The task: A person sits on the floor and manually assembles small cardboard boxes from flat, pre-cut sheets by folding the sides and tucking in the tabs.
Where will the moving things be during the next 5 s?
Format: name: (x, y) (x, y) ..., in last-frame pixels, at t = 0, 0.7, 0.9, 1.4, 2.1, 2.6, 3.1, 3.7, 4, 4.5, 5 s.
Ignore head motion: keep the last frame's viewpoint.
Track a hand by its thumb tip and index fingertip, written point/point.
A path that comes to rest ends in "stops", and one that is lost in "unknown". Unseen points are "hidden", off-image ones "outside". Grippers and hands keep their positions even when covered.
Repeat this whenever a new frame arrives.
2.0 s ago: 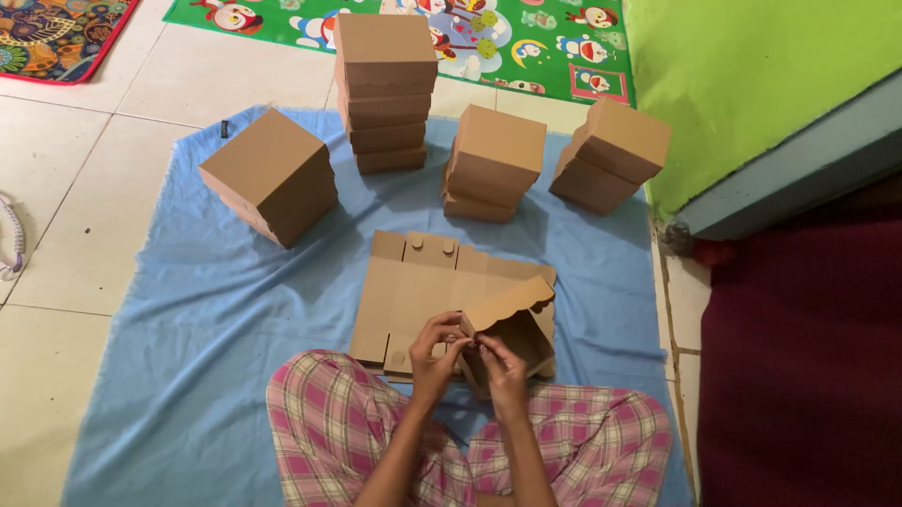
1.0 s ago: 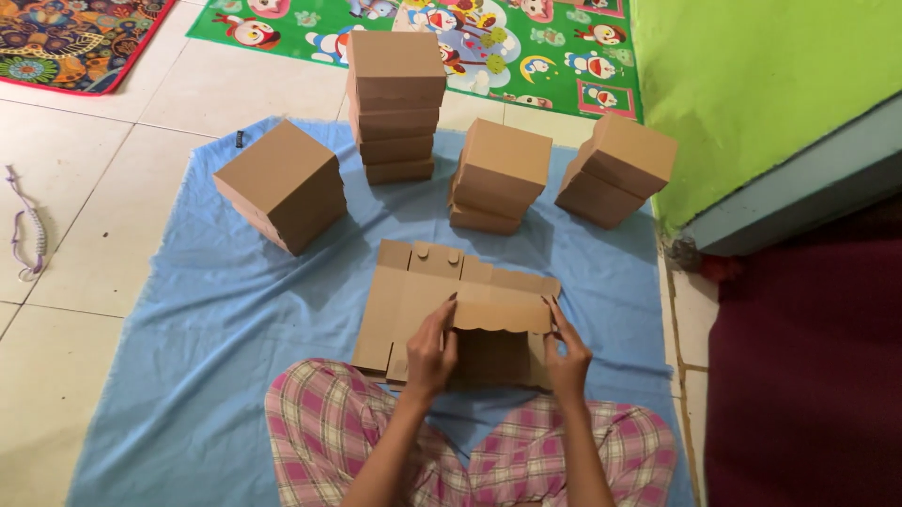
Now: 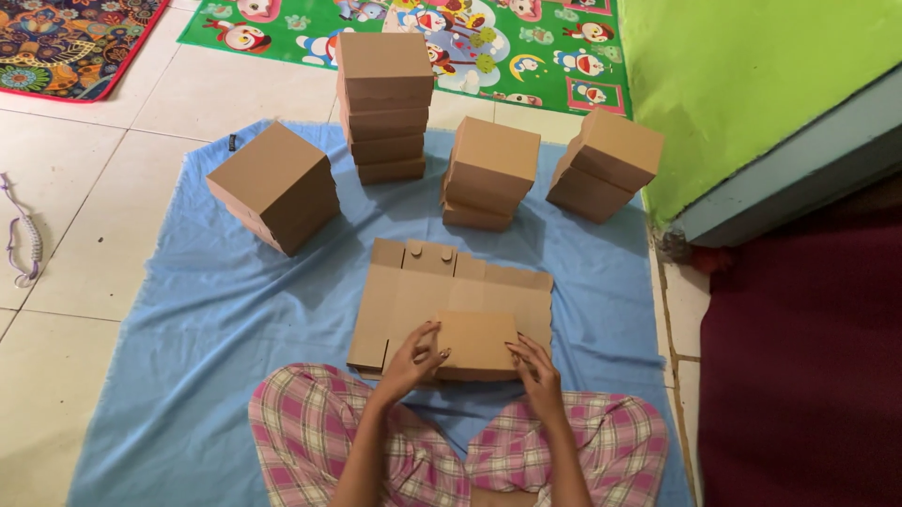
small brown cardboard box: (476, 346) (472, 342) (471, 335) (473, 329) (556, 145) (509, 134) stops
pre-cut brown cardboard sheet: (450, 307) (450, 307) (450, 307) (450, 307) (450, 307) (450, 307) (450, 307) (462, 313) stops
left hand: (444, 358)/(439, 327) (439, 355)/(429, 342) (433, 351)/(429, 326) (442, 342)/(423, 319) (413, 353)/(372, 328) (416, 359)/(381, 329) (416, 360)/(382, 328) (391, 336)/(389, 326) (394, 331)/(393, 328) (379, 320)/(375, 319) (384, 312)/(409, 314)
right hand: (513, 361)/(508, 347) (504, 359)/(508, 341) (496, 357)/(500, 339) (508, 356)/(514, 329) (594, 181)/(592, 183) (547, 133)/(557, 134) (549, 143)/(555, 155) (473, 394)/(490, 355) (465, 382)/(473, 349) stops

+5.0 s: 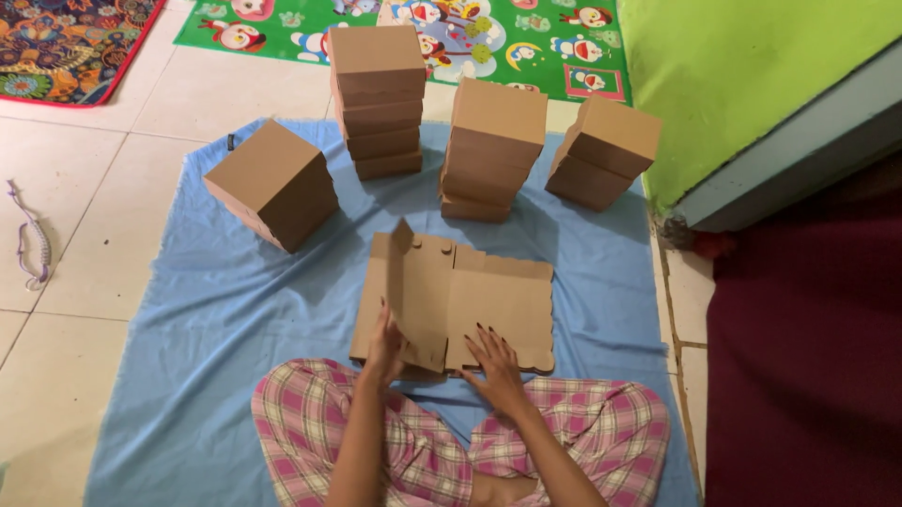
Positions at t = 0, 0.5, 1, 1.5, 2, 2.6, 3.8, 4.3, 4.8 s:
pre-cut brown cardboard sheet: (459, 306) (461, 306) (459, 301) (456, 305) (435, 327) (461, 322) (487, 350) (510, 298) (484, 313)
left hand: (381, 302)/(406, 304) (391, 304)/(397, 321) (382, 312)/(409, 315) (393, 326)/(400, 323) (377, 314)/(388, 308) (374, 320)/(377, 309) (397, 366)/(421, 334) (415, 336)/(406, 319) (417, 344)/(389, 333)
right hand: (459, 372)/(464, 339) (459, 372)/(464, 342) (474, 360)/(470, 333) (487, 354)/(477, 338) (501, 345)/(485, 340) (511, 337)/(513, 326) (551, 349)/(559, 345) (540, 345)/(543, 326) (537, 333)/(540, 327)

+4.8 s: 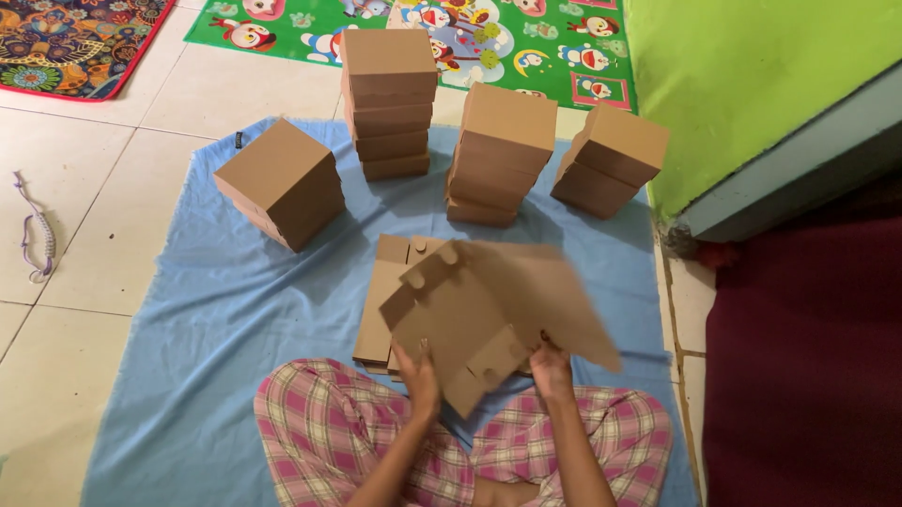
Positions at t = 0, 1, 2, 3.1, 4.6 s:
pre-cut brown cardboard sheet: (490, 318) (439, 326) stops
left hand: (423, 348)/(395, 335) (442, 366)/(432, 369) (486, 372)/(484, 369) (478, 367)/(475, 358) (475, 373)/(469, 368)
right hand: (543, 339)/(546, 333) (515, 343)/(508, 343) (523, 344)/(520, 345) (508, 352)/(504, 353) (497, 363)/(489, 358)

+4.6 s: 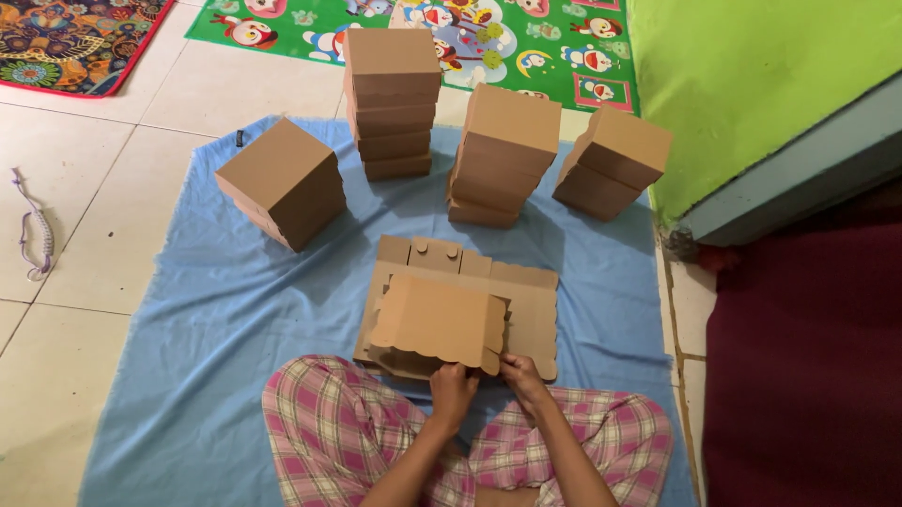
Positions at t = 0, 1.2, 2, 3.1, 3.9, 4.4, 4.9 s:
pre-cut brown cardboard sheet: (440, 325) (441, 327) (441, 327) (444, 328) (454, 328) (481, 299) (498, 296)
left hand: (474, 375)/(468, 370) (476, 376)/(468, 372) (475, 377)/(467, 375) (477, 381)/(471, 373) (465, 358)/(460, 359) (392, 346)/(377, 329) (431, 330)/(428, 330)
right hand: (496, 365)/(488, 360) (499, 370)/(494, 364) (497, 374)/(487, 364) (489, 368)/(487, 364) (500, 360)/(496, 354) (516, 353)/(512, 346) (531, 359)/(537, 360)

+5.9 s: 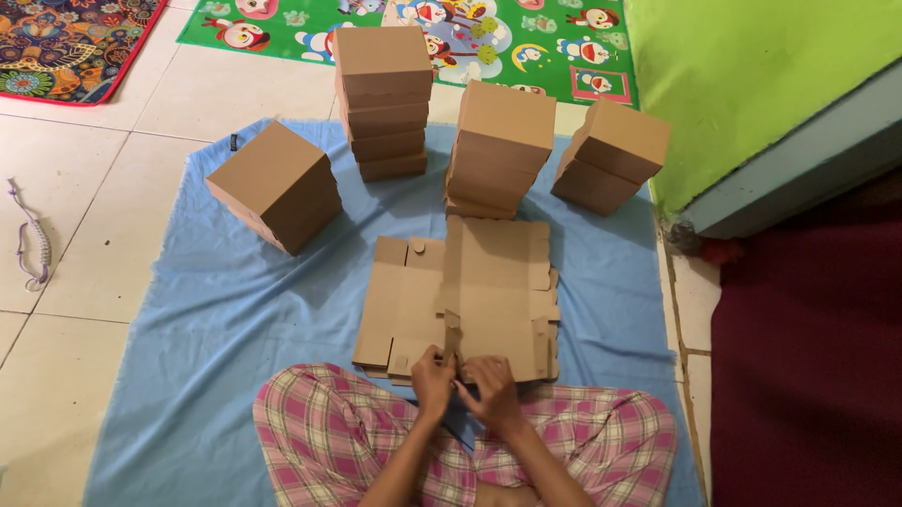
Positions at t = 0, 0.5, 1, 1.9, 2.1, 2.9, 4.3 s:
left hand: (452, 359)/(447, 364) (458, 363)/(458, 367) (469, 370)/(470, 370) (467, 371)/(472, 368) (467, 370)/(473, 367) (477, 374)/(472, 371) (455, 368)/(451, 351)
right hand: (460, 382)/(466, 368) (480, 369)/(483, 370) (489, 364)/(491, 367) (488, 365)/(489, 367) (487, 365)/(489, 366) (490, 369)/(483, 362) (545, 346)/(537, 338)

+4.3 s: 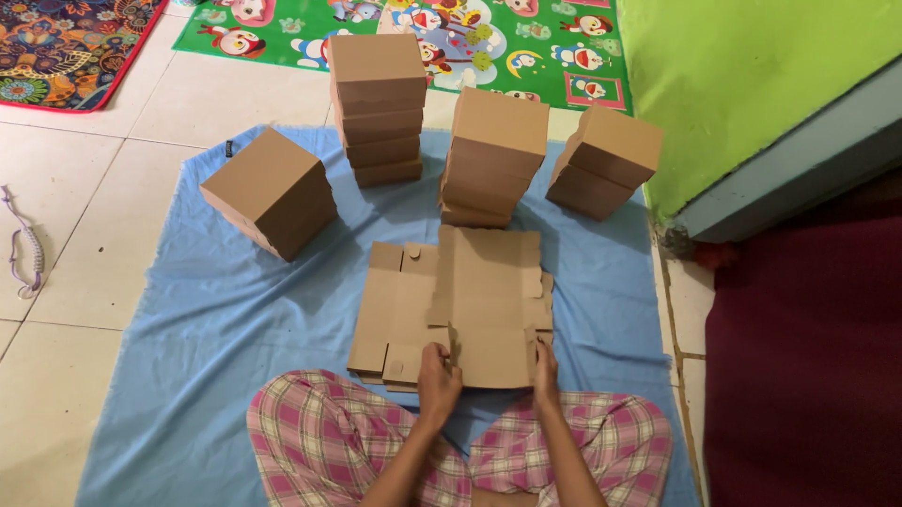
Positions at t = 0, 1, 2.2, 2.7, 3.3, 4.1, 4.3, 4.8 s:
pre-cut brown cardboard sheet: (488, 307) (480, 306) (472, 318) stops
left hand: (452, 369)/(447, 353) (438, 360)/(431, 331) (441, 347)/(433, 322) (435, 351)/(440, 321) (443, 350)/(446, 323) (457, 351)/(439, 325) (464, 349)/(454, 325) (525, 316)/(517, 300)
right hand: (541, 346)/(534, 339) (527, 347)/(537, 330) (515, 359)/(514, 320) (515, 347)/(514, 319) (516, 343)/(515, 321) (523, 339)/(516, 321) (523, 340)/(515, 324) (523, 346)/(519, 331)

